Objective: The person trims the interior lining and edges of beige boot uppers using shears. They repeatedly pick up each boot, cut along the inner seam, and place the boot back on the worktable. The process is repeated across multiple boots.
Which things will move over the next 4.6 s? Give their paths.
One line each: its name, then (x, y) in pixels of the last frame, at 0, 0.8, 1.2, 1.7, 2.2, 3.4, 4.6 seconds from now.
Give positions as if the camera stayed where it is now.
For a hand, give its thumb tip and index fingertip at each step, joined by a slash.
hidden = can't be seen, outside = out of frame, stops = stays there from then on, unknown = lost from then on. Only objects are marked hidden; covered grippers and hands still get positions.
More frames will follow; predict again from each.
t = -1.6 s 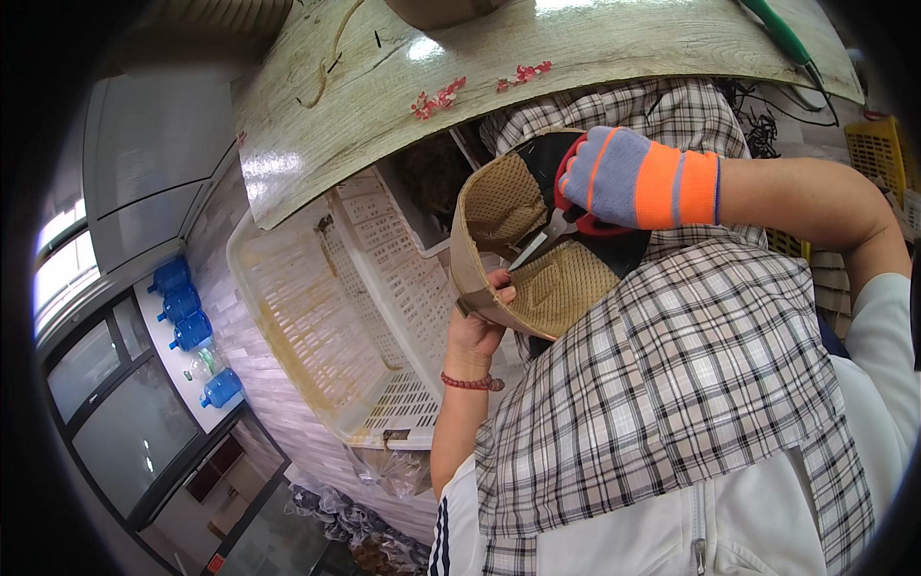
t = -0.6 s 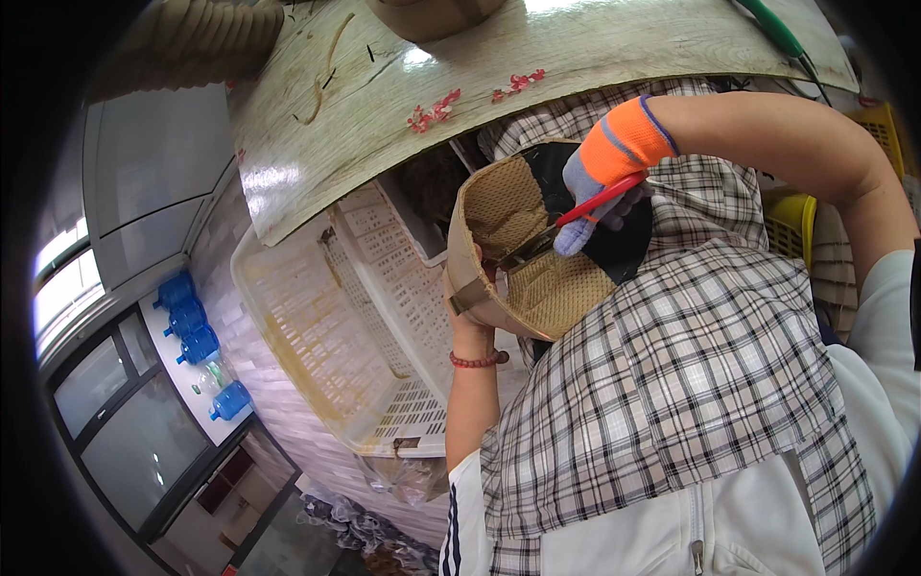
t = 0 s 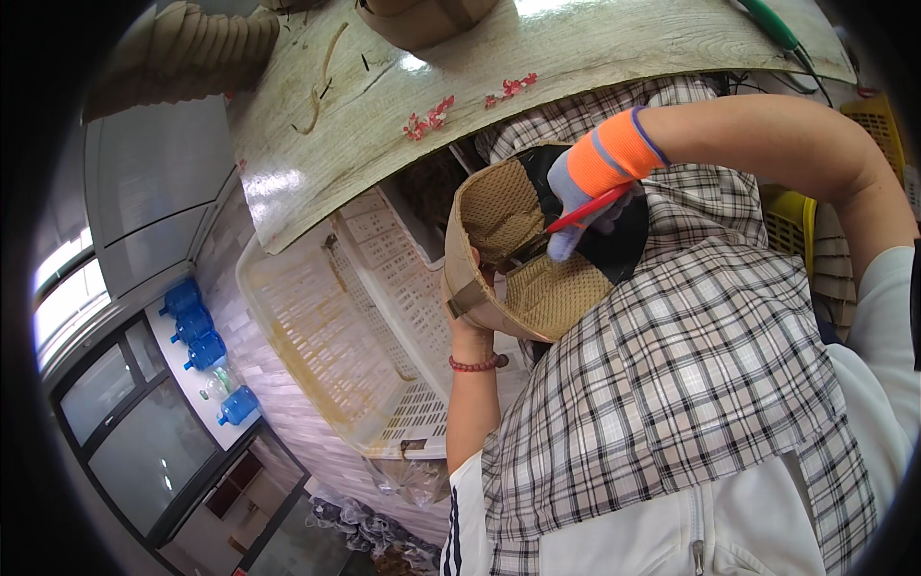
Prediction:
red-handled shears: (553, 229) (689, 65) (734, 144) (739, 169) (752, 153) (679, 74) (752, 156)
beige boot upper: (532, 245) (590, 102) (600, 114) (599, 117) (615, 116) (621, 121) (624, 111)
left hand: (469, 252)/(463, 225) (600, 132)/(591, 103) (607, 144)/(605, 116) (601, 156)/(599, 135) (617, 137)/(615, 123) (614, 147)/(606, 121) (641, 152)/(643, 151)
right hand: (558, 264)/(616, 230) (666, 85)/(657, 97) (726, 166)/(729, 140) (759, 194)/(762, 159) (771, 173)/(771, 143) (703, 75)/(677, 41) (774, 174)/(776, 143)

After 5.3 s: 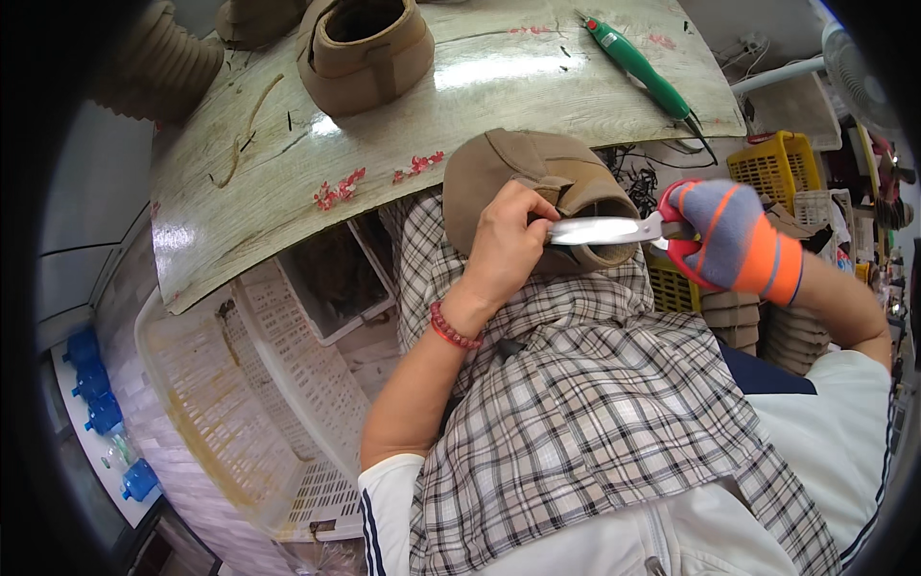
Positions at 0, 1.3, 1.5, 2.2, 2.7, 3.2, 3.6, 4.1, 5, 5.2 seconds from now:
red-handled shears: (652, 229) (613, 244) (623, 255) (670, 238) (664, 233) (665, 233) (662, 230) (667, 226) (675, 213) (670, 225)
beige boot upper: (538, 190) (548, 198) (551, 203) stops
left hand: (545, 222)/(550, 219) (558, 224)/(575, 222) (561, 230)/(576, 232) (562, 233)/(581, 228) (566, 234)/(584, 229) (566, 235)/(583, 229) (566, 236)/(585, 229) (565, 235)/(584, 229) (553, 235)/(578, 232) (552, 233)/(575, 229)
right hand: (664, 243)/(663, 215) (607, 267)/(612, 257) (609, 269)/(614, 256) (677, 287)/(701, 240) (676, 281)/(703, 233) (673, 279)/(711, 238) (672, 274)/(695, 231) (677, 274)/(701, 225) (671, 253)/(693, 226) (675, 267)/(694, 228)

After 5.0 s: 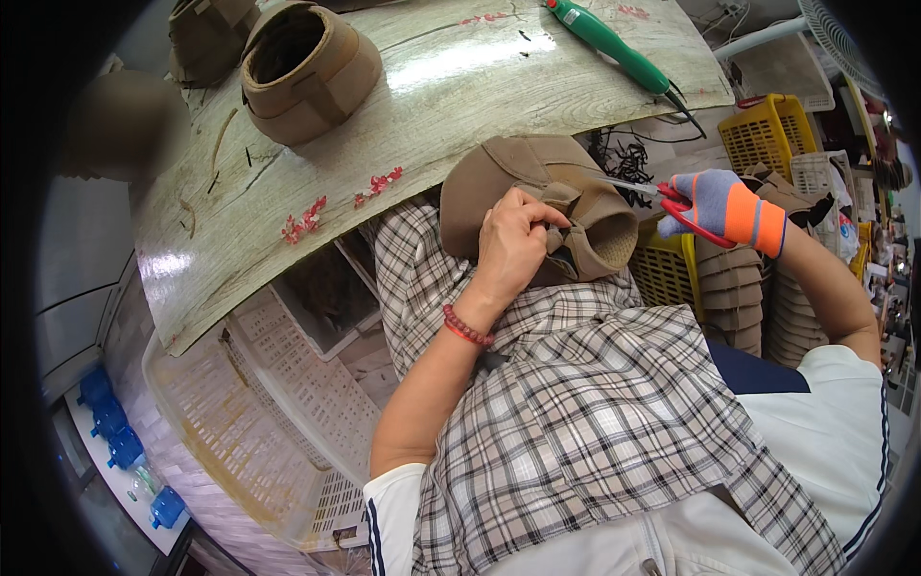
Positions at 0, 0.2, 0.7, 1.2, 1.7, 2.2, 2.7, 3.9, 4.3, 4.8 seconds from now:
red-handled shears: (659, 192) (655, 206) (656, 143) (559, 141) (562, 126) (574, 52) (563, 73) (615, 78) (506, 222) (456, 232)
beige boot upper: (540, 196) (538, 195) (518, 192) (474, 272) (307, 6) (274, 52) (287, 58) (304, 86) stops
beige boot upper: hidden hidden hidden hidden hidden hidden hidden outside (422, 286) (431, 283)
left hand: (532, 231)/(557, 224) (531, 229)/(554, 222) (568, 236)/(585, 225) (452, 299)/(410, 214) (273, 15)/(284, 12) (218, 32)/(253, 10) (259, 22)/(289, 16) unknown
right hand: (658, 235)/(681, 204) (664, 250)/(681, 206) (637, 166)/(637, 169) (523, 266)/(467, 194) (530, 161)/(524, 153) (544, 69)/(539, 69) (535, 95)/(532, 92) (595, 111)/(587, 83) (533, 223)/(526, 198) (492, 225)/(469, 201)

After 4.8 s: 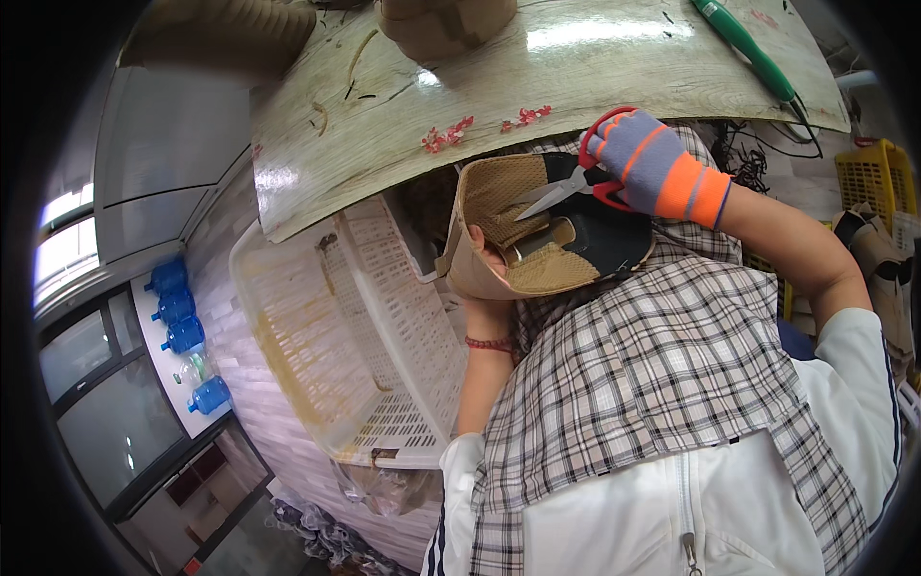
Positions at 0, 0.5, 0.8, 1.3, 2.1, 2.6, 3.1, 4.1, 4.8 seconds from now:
red-handled shears: (578, 181) (559, 187) (563, 184) (614, 191) (634, 165) (612, 234) (605, 245) (561, 250) (593, 243)
beige boot upper: (540, 230) (547, 234) (543, 238) (545, 239) (534, 239) (534, 255) (541, 256) stops
left hand: (470, 229)/(474, 208) (477, 225)/(468, 201) (473, 224)/(480, 202) (474, 225)/(481, 202) (458, 230)/(466, 203) (500, 292)/(492, 282) (503, 300)/(501, 282) (507, 301)/(505, 284) (511, 301)/(507, 279)
right hand: (614, 184)/(597, 155) (584, 188)/(575, 162) (592, 186)/(582, 162) (640, 192)/(626, 167) (650, 177)/(646, 153) (636, 240)/(627, 214) (626, 248)/(620, 223) (587, 248)/(584, 226) (623, 277)/(621, 222)

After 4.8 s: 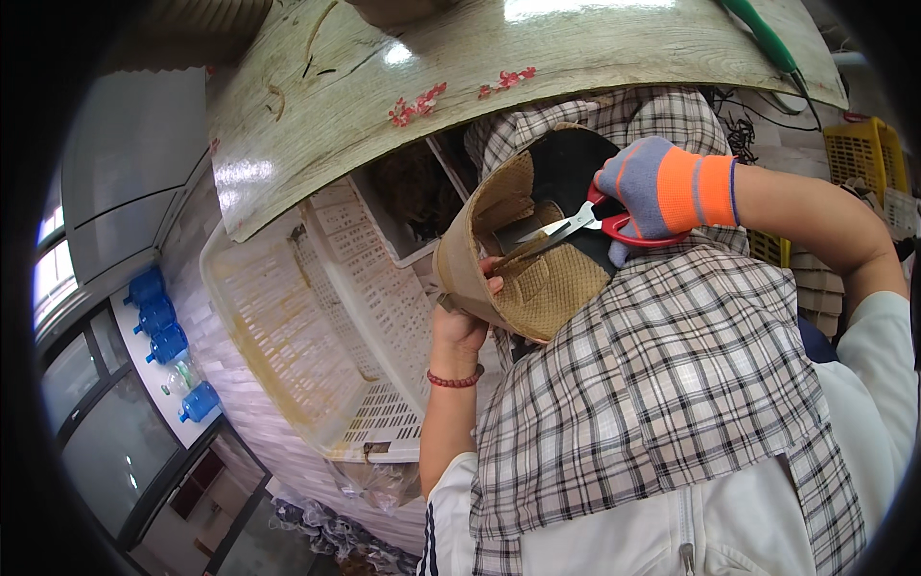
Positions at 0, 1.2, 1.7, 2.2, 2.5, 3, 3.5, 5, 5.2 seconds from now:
red-handled shears: (586, 217) (574, 223) (543, 194) (528, 200) (574, 211) (635, 168) (627, 163) (602, 146) (596, 150)
beige boot upper: (525, 238) (521, 234) (512, 223) (505, 224) (512, 233) (290, 300) outside outside outside
left hand: (497, 284)/(490, 260) (494, 280)/(491, 255) (449, 216)/(447, 200) (443, 215)/(440, 193) (460, 217)/(455, 191) (209, 290)/(205, 227) outside (453, 245)/(458, 213) (466, 205)/(453, 181)
right hand: (621, 254)/(615, 194) (601, 262)/(625, 210) (541, 209)/(606, 220) (531, 230)/(597, 212) (574, 223)/(633, 238) (651, 162)/(654, 222) (638, 164)/(636, 218) (632, 154)/(621, 118) (626, 153)/(613, 119)

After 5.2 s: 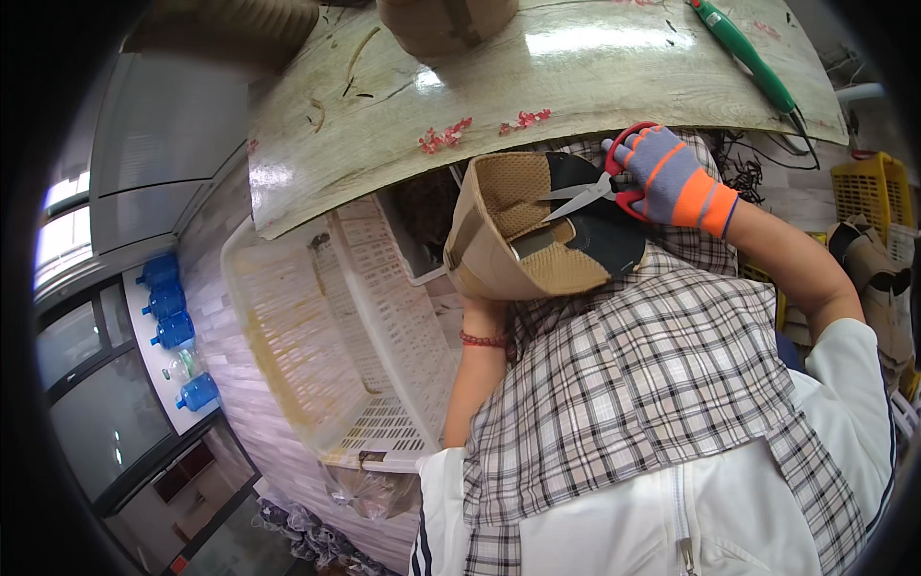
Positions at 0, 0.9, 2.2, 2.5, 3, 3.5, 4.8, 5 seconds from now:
red-handled shears: (603, 187) (548, 190) (576, 249) (587, 245) (551, 263) (575, 232) (608, 246) (607, 253)
beige boot upper: (535, 229) (532, 240) (521, 243) (518, 262) (517, 266) (524, 263) stops
left hand: (482, 229)/(473, 207) (466, 223)/(477, 202) (482, 291)/(499, 293) (492, 307)/(487, 292) (497, 312)/(493, 298) (501, 313)/(501, 295) stops
right hand: (630, 191)/(620, 159) (573, 187)/(562, 168) (608, 249)/(601, 228) (613, 252)/(604, 228) (579, 262)/(576, 238) (608, 238)/(603, 219) (627, 251)/(620, 227) (625, 255)/(621, 234)

